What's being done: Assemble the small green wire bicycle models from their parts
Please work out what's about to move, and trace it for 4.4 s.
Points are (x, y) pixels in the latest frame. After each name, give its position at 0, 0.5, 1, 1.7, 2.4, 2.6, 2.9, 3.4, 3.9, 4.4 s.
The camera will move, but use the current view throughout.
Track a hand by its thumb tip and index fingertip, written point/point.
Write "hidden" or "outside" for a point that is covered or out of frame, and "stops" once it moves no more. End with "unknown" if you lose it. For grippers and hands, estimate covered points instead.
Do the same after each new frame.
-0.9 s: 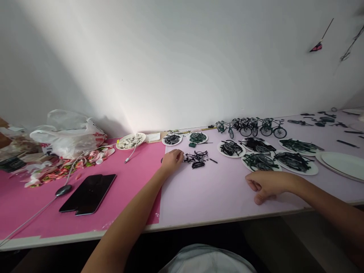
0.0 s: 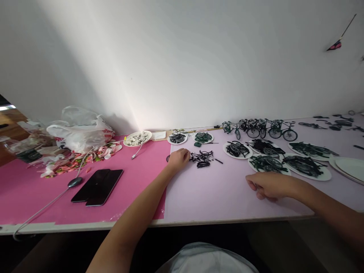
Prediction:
dark wire bicycle frame: (200, 157) (200, 157) (198, 157) (197, 156) (198, 156) (198, 156) (198, 156) (197, 151) (191, 148) (185, 142)
left hand: (188, 153)/(188, 158) (188, 154)/(187, 159) (189, 154)/(187, 160) (188, 154)/(188, 160) (187, 155)/(189, 157) (187, 156)/(190, 155) (190, 158)/(192, 157) (188, 154)/(190, 154) (186, 151)/(188, 151) (185, 148)/(184, 148)
right hand: (261, 194)/(257, 189) (211, 155)/(208, 159) (204, 158)/(203, 157) (201, 162)/(202, 162) (205, 153)/(205, 155) (205, 153)/(205, 155) (205, 152)/(206, 155) (208, 148)/(207, 149) (202, 157)/(201, 159) (204, 154)/(203, 154)

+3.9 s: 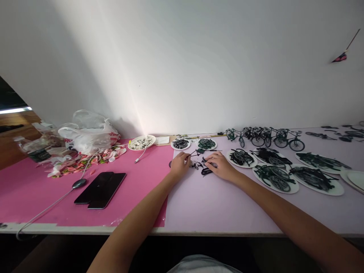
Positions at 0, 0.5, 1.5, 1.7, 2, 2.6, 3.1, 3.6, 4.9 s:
dark wire bicycle frame: (194, 154) (189, 148) (187, 151) (191, 151) (194, 152) (194, 152) (195, 153) (198, 156) (202, 159)
left hand: (189, 157)/(191, 157) (189, 154)/(187, 154) (193, 152)/(191, 157) (197, 154)/(195, 159) (200, 156)/(197, 161) (199, 156)/(197, 160) (200, 157)/(198, 161) (203, 160)/(202, 164) (193, 154)/(197, 159)
right hand: (206, 164)/(205, 166) (208, 161)/(206, 161) (208, 159)/(207, 159) (209, 158)/(207, 158) (209, 158)/(207, 159) (208, 160)/(208, 159) (207, 162)/(206, 161) (206, 165)/(203, 163) (210, 157)/(208, 155)

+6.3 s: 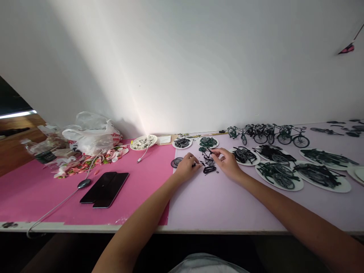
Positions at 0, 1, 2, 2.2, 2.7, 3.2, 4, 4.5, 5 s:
left hand: (202, 165)/(199, 165) (202, 160)/(199, 157) (201, 162)/(198, 159) (200, 162)/(197, 160) (200, 162)/(198, 160) (200, 162)/(197, 159) (202, 158)/(199, 158) stops
right hand: (212, 155)/(210, 152) (209, 159)/(203, 157) (210, 160)/(202, 157) (209, 161)/(201, 158) (208, 161)/(202, 160) (209, 160)/(203, 159) stops

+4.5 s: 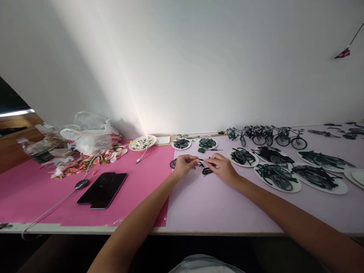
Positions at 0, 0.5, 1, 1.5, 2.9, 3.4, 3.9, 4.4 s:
left hand: (201, 160)/(198, 159) (203, 159)/(200, 159) (204, 159)/(201, 159) (204, 159)/(202, 159) (200, 159)/(200, 160) (204, 164)/(205, 164) (206, 164)/(206, 166) (207, 166)/(207, 169)

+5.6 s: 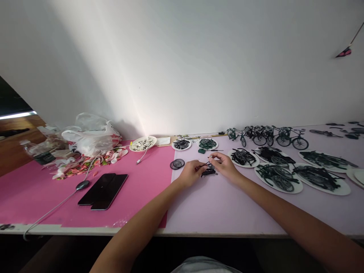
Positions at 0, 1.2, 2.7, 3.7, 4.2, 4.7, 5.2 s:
dark wire bicycle frame: (208, 163) (204, 161) (202, 158) (191, 158) (199, 162) stops
left hand: (207, 167)/(207, 171) (204, 164)/(203, 159) (201, 161)/(201, 159) (193, 155)/(192, 154) (202, 158)/(200, 161) (203, 158)/(200, 162) (204, 161)/(200, 162)
right hand: (209, 158)/(211, 160) (207, 160)/(203, 159) (212, 156)/(208, 155) (216, 154)/(215, 158) (207, 159)/(209, 171) (206, 161)/(211, 171) (209, 158)/(208, 167)

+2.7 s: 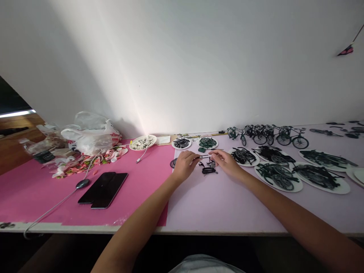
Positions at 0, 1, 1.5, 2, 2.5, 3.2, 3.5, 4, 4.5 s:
dark wire bicycle frame: (202, 157) (191, 157) (200, 161) (200, 163) (199, 163) (191, 160) stops
left hand: (202, 160)/(201, 157) (193, 154)/(192, 153) (203, 157)/(200, 159) (203, 157)/(200, 160) (204, 160)/(200, 161) (195, 152)/(192, 156) (195, 153)/(192, 156) stops
right hand: (212, 154)/(208, 154) (216, 153)/(215, 157) (207, 158)/(209, 170) (206, 160)/(211, 169) (209, 156)/(208, 166) (210, 170)/(211, 169) (210, 170)/(211, 169) (211, 169)/(211, 169) (216, 170)/(212, 168)

